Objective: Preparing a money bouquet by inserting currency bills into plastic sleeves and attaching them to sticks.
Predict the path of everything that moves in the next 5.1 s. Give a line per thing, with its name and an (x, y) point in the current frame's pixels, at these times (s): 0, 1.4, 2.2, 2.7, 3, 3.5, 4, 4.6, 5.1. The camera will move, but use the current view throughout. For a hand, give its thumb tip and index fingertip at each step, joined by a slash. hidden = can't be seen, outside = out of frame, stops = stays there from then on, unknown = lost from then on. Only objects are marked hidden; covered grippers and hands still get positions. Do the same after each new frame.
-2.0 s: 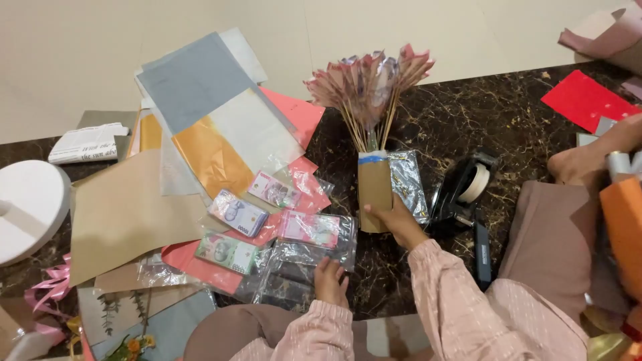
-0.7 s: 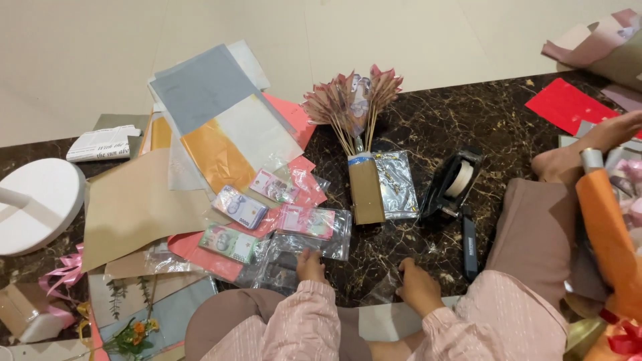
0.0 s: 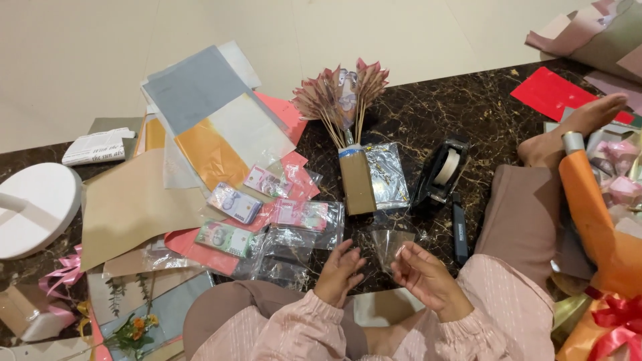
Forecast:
clear plastic sleeve: (392, 248) (367, 246) (386, 255) stops
plastic bag of pink banknotes: (305, 221) (305, 221) (305, 221) (309, 243) (328, 236) (330, 237) (340, 242) (339, 239) (346, 237)
left hand: (358, 253)/(350, 241) (356, 257)/(330, 223) (323, 259)/(308, 258) (323, 249)/(315, 244) (342, 247)/(331, 236) (346, 253)/(317, 237) (357, 254)/(327, 241) (340, 247)/(328, 234) (356, 253)/(344, 237)
right hand: (403, 255)/(404, 246) (383, 257)/(386, 240) (339, 251)/(336, 242) (340, 275)/(341, 274) (368, 250)/(379, 241) (371, 252)/(371, 258) (373, 252)/(372, 248) (371, 253)/(372, 245) (367, 256)/(375, 251)

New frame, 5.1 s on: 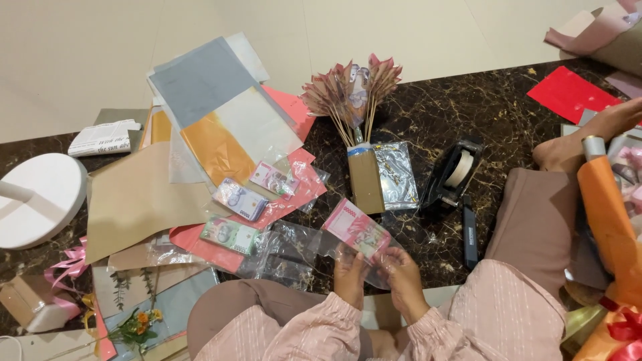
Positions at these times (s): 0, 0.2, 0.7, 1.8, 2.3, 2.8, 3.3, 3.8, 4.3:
clear plastic sleeve: (393, 257) (393, 257) (393, 257) (393, 257) (373, 243) (372, 244) stops
plastic bag of pink banknotes: (353, 238) (350, 238) (329, 240) (310, 244) stops
single pink banknote: (360, 233) (359, 233) (361, 242) (417, 298) (408, 306) (394, 303) (398, 302) (401, 302) (403, 304)
left hand: (363, 254)/(350, 237) (362, 252)/(346, 234) (330, 245)/(316, 236) (329, 253)/(293, 249) (367, 266)/(361, 246) (365, 266)/(363, 249) (353, 256)/(362, 250) (363, 269)/(369, 252) (370, 274)/(371, 253)
right hand: (374, 257)/(382, 252) (376, 254)/(383, 248) (383, 260)/(381, 254) (410, 275)/(414, 259) (385, 272)/(379, 270) (372, 276)/(380, 255) (381, 269)/(381, 270) stops

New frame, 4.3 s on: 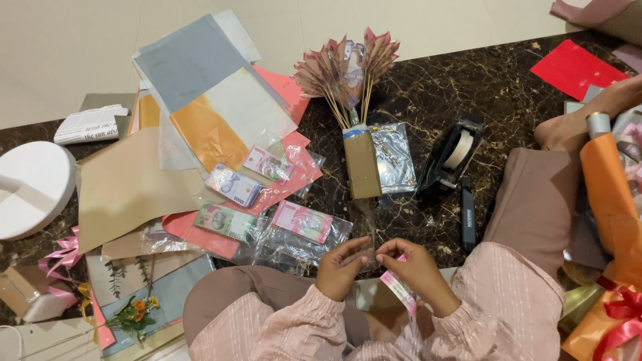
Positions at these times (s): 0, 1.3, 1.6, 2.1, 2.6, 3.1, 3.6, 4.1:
clear plastic sleeve: (366, 233) (370, 239) (371, 238) (374, 236) (366, 240) (358, 247) (370, 246) (375, 250)
single pink banknote: (400, 289) (405, 288) (406, 287) (405, 287) (400, 289) (396, 291) (404, 281) (409, 277)
left hand: (367, 260)/(368, 238) (367, 262)/(370, 242) (363, 258)/(370, 242) (363, 258)/(370, 246) (360, 261)/(361, 254) (359, 259)/(355, 249) (366, 251)/(369, 251) (367, 275)/(362, 250)
right hand: (379, 257)/(376, 256) (374, 261)/(376, 254) (376, 260)/(377, 254) (374, 260)/(379, 253) (372, 262)/(381, 253) (373, 260)/(376, 250) (386, 247)/(387, 232) (388, 245)/(387, 245)

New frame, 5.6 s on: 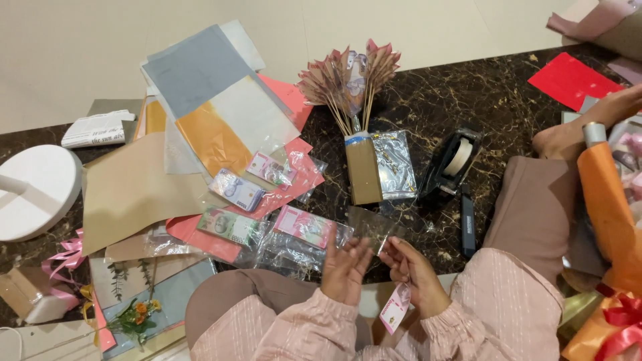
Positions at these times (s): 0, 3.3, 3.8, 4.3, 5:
clear plastic sleeve: (368, 230) (362, 237) (358, 238) (344, 229) (338, 240)
single pink banknote: (396, 306) (364, 248) (362, 250) (353, 237) (389, 244)
left hand: (360, 253)/(333, 223) (358, 249)/(360, 261) (356, 248)/(358, 259) (351, 246)/(350, 241) (357, 255)/(338, 227)

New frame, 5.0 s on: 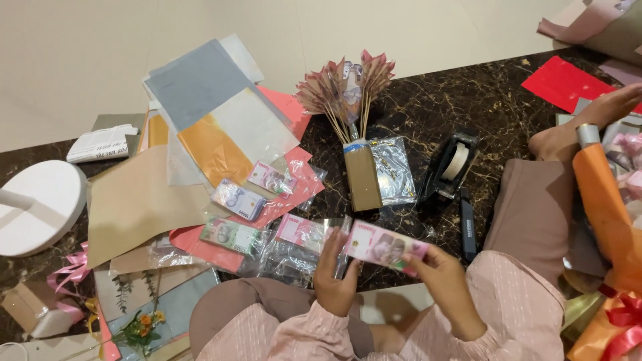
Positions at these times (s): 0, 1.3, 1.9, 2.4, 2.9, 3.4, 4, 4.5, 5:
clear plastic sleeve: (337, 246) (334, 243) (334, 244) (337, 247) (349, 245) (354, 245) stops
single pink banknote: (387, 249) (386, 244) (379, 245) (372, 251) (380, 255) (376, 255) (373, 255) stops
left hand: (356, 260)/(337, 233) (336, 250)/(326, 239) (328, 248)/(327, 240) (331, 246)/(322, 236) (342, 250)/(325, 233) (353, 255)/(338, 236) (354, 256)/(338, 235) (357, 257)/(342, 236) (354, 255)/(346, 240)
right hand: (404, 261)/(400, 255) (403, 257)/(402, 246) (396, 264)/(396, 256) (387, 267)/(386, 260) (397, 267)/(400, 267) (396, 267)/(401, 269) (392, 267)/(396, 267) (385, 269)/(384, 260) (384, 269)/(382, 256)

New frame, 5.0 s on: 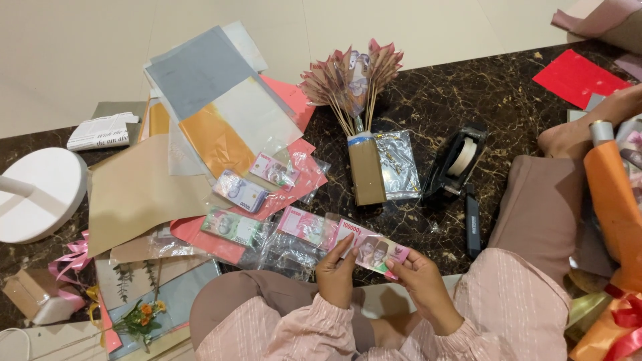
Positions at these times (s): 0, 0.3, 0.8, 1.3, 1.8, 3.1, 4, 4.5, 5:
clear plastic sleeve: (359, 242) (361, 242) (359, 242) (363, 245) (359, 238) (367, 246) (369, 240) (360, 227) (364, 227)
single pink banknote: (372, 250) (372, 249) (369, 250) (368, 253) (365, 252) (373, 263) (383, 267) stops
left hand: (357, 250)/(350, 234) (357, 248)/(351, 234) (355, 248)/(350, 232) (362, 254)/(357, 232) (375, 267)/(365, 227) (379, 260)/(383, 253) (362, 252)/(320, 229) stops
right hand: (387, 264)/(385, 251) (387, 264)/(385, 250) (390, 261)/(393, 241) (390, 265)/(387, 255) (388, 265)/(386, 256) (385, 266)/(381, 254) (388, 262)/(383, 258) stops

